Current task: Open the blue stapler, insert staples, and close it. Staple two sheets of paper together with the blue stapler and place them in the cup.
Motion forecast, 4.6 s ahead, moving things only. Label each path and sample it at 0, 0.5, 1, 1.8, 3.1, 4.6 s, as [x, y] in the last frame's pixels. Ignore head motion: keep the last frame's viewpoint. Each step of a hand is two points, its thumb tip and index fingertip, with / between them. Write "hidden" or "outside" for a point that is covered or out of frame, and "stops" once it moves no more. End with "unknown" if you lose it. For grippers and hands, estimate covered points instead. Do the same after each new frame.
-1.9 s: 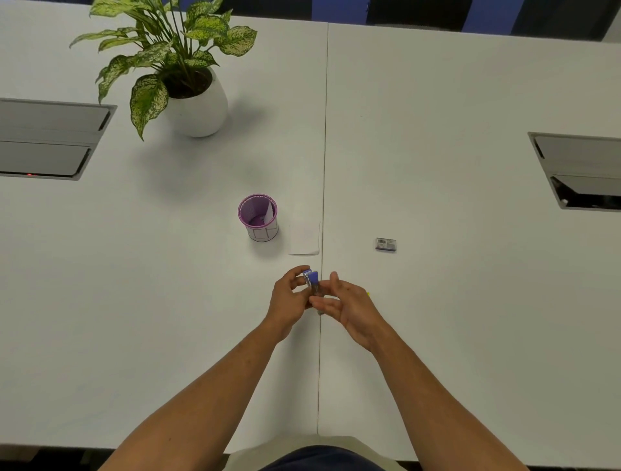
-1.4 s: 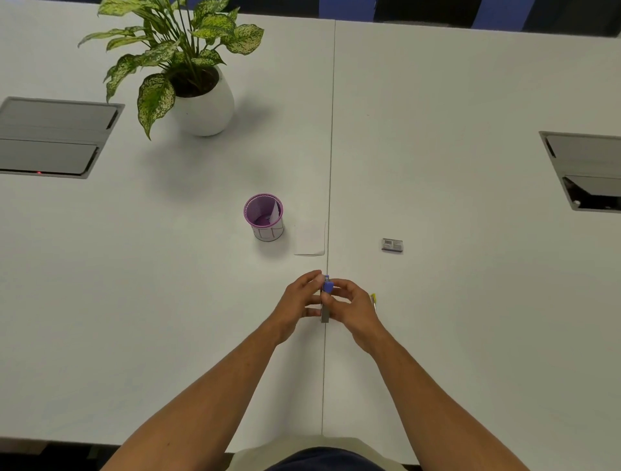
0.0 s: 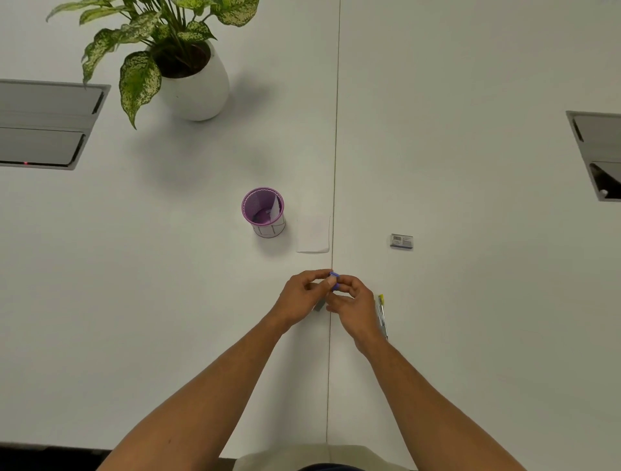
blue stapler: [326, 291] [347, 287] [346, 292] stops
small white paper sheets: [312, 235] [314, 233] [313, 237] [331, 280] [338, 297] [336, 296]
left hand: [332, 275]/[335, 272] [311, 253]/[308, 235] [301, 261]/[303, 251] [324, 259]/[321, 243] [309, 292]/[328, 291] [325, 279]/[326, 280]
right hand: [326, 289]/[333, 277] [339, 277]/[352, 265] [335, 268]/[353, 257] [339, 269]/[333, 269] [350, 279]/[346, 276] [350, 279]/[343, 282]

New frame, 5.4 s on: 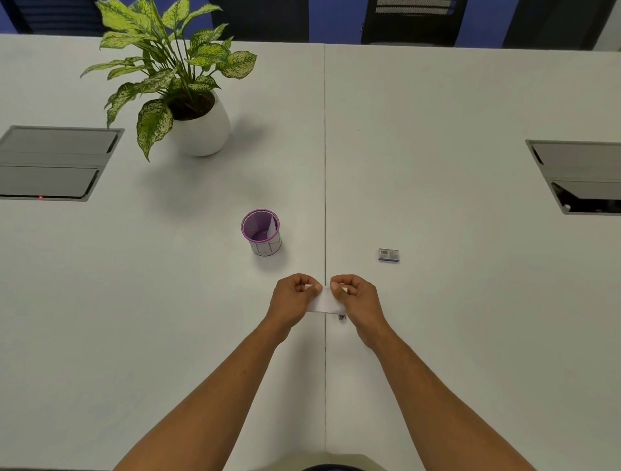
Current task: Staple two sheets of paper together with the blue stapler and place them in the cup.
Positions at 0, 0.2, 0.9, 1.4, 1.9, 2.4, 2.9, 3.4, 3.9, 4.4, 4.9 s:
blue stapler: [341, 311] [341, 311] [341, 311] [337, 294] [333, 285] [336, 292] [336, 295] [330, 297] [328, 299] stops
small white paper sheets: [325, 300] [326, 304] [329, 306] [312, 295] [297, 288] [302, 281] [312, 280] [320, 281] stops
left hand: [318, 284]/[320, 287] [326, 286]/[324, 289] [317, 290]/[322, 284] [296, 289]/[297, 292] [282, 284]/[283, 286] [286, 278]/[286, 279] [295, 278]/[294, 276] [304, 277]/[303, 275] [305, 278]/[306, 278] [321, 276]/[323, 276] [321, 274]/[325, 275]
right hand: [332, 284]/[330, 281] [327, 288]/[328, 285] [343, 289]/[336, 283] [345, 284]/[348, 283] [328, 294]/[344, 287] [336, 290]/[340, 283] [334, 288]/[327, 286] [328, 290]/[321, 291] [323, 290]/[321, 289] stops

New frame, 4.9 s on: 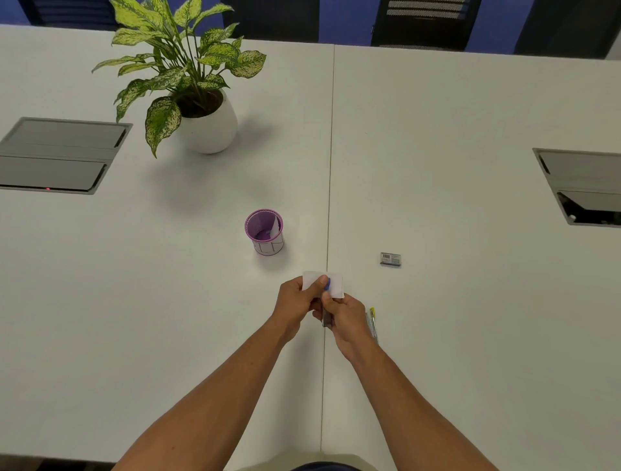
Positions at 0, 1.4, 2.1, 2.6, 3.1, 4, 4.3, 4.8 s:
blue stapler: [326, 303] [311, 310] [313, 316] stops
small white paper sheets: [323, 285] [295, 287] [320, 304] [328, 304] [329, 302] [296, 277] [289, 236] [272, 227]
left hand: [323, 276]/[327, 278] [284, 290]/[292, 286] [300, 302]/[313, 293] [315, 297]/[310, 304] [314, 292]/[314, 299] [273, 270]/[276, 272] [251, 241]/[250, 237] [248, 229]/[247, 219]
right hand: [323, 290]/[320, 289] [300, 313]/[319, 297] [329, 300]/[331, 293] [339, 297]/[339, 295] [340, 295]/[341, 289] [313, 280]/[311, 274] [305, 238]/[304, 231] [279, 222]/[280, 212]

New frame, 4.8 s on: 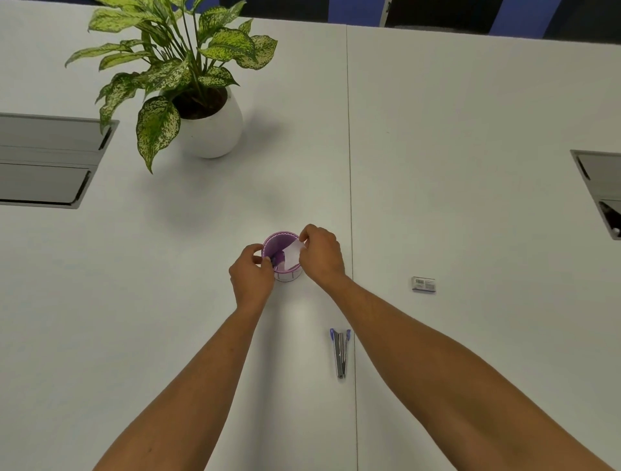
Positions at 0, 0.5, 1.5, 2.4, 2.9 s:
left hand: [265, 258]/[263, 245] [266, 257]/[260, 248] [270, 272]/[261, 270] [354, 395]/[347, 353] [363, 400]/[346, 350]
right hand: [303, 250]/[302, 238] [296, 255]/[300, 236] [354, 281]/[356, 281] [402, 372]/[397, 345] [398, 365]/[407, 340]

